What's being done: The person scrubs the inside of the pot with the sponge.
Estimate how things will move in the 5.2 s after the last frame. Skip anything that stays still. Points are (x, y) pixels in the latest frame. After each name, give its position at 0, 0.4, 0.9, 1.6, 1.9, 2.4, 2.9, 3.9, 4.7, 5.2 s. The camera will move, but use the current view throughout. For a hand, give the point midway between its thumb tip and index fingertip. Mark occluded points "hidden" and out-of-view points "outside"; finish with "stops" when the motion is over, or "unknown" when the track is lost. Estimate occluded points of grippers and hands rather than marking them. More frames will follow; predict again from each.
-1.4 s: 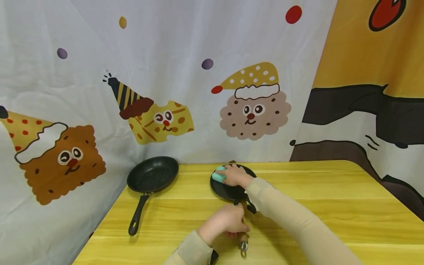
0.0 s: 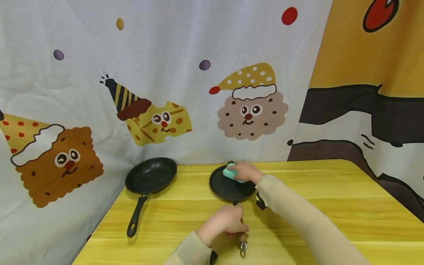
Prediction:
teal sponge: (231, 173) (233, 176) (236, 181) (237, 185) (237, 188) (232, 190) (226, 189) (218, 181) (220, 176) (229, 173)
right hand: (231, 174) (233, 177) (237, 181) (238, 187) (236, 189) (231, 192) (226, 191) (220, 182) (223, 177) (231, 174)

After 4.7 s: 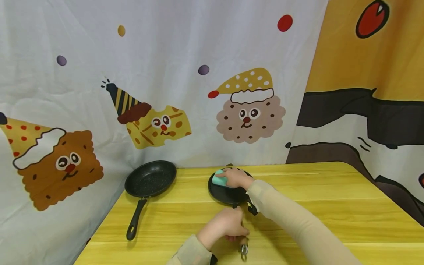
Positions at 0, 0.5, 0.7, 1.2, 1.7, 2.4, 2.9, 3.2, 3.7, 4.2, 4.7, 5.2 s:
teal sponge: (219, 179) (227, 176) (230, 177) (234, 183) (230, 190) (219, 187) (219, 181) (223, 180) (227, 183) (235, 169) (247, 172) (249, 174)
right hand: (222, 179) (230, 177) (232, 178) (234, 184) (230, 191) (219, 189) (219, 182) (223, 181) (227, 185) (235, 167) (249, 168) (251, 169)

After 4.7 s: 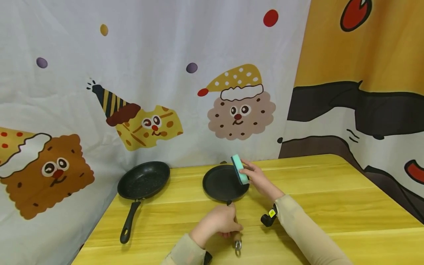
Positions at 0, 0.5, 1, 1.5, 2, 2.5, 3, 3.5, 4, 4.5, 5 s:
teal sponge: (240, 169) (242, 170) (260, 170) (277, 164) (287, 161) (287, 162) (285, 158) (266, 156) (237, 147) (204, 153) (192, 163)
flat black pan with wooden handle: (226, 188) (228, 187) (246, 186) (262, 181) (270, 178) stops
left hand: (239, 221) (243, 222) (263, 220) (282, 220) (292, 218) (292, 217) (275, 206) (218, 198) (161, 190) (132, 204) (135, 207)
right hand: (241, 165) (244, 166) (263, 166) (280, 160) (291, 157) (292, 157) (289, 155) (270, 151) (239, 142) (205, 147) (193, 157)

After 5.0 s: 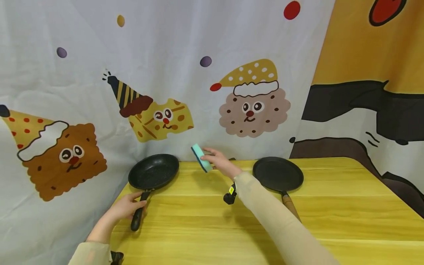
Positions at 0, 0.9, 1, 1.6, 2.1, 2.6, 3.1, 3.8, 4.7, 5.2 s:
teal sponge: (201, 158) (189, 166) (190, 164) (193, 165) (205, 166) (222, 165) (239, 163) (238, 163) (228, 166) (225, 168)
black frying pan with black handle: (154, 175) (171, 178) (172, 178) (177, 178) (188, 178) (204, 178) (218, 176) stops
left hand: (144, 198) (163, 203) (165, 203) (174, 203) (189, 204) (207, 209) (222, 211) (225, 203) stops
right hand: (203, 153) (191, 160) (191, 160) (195, 160) (207, 161) (225, 160) (242, 158) (241, 160) (229, 163) (225, 167)

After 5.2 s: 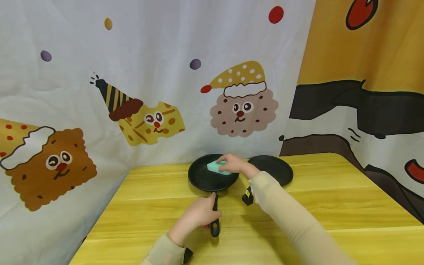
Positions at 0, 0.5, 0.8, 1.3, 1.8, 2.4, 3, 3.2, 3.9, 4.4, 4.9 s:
teal sponge: (218, 168) (223, 179) (223, 182) (220, 183) (214, 183) (207, 182) (199, 180) (198, 180) (195, 174) stops
right hand: (218, 167) (221, 177) (222, 183) (222, 182) (214, 184) (202, 181) (195, 174) (192, 173) (192, 168) stops

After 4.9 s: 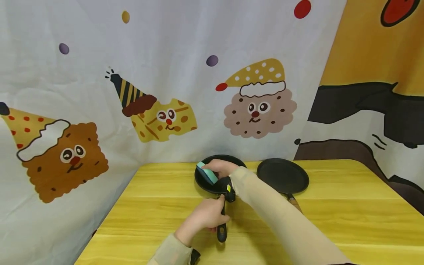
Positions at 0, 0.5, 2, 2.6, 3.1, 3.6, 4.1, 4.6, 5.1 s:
teal sponge: (207, 173) (211, 170) (216, 165) (213, 171) (215, 167) (223, 163) (232, 169) (234, 170) (235, 171)
right hand: (203, 169) (207, 166) (216, 171) (213, 171) (216, 170) (227, 169) (235, 171) (235, 177) (236, 177)

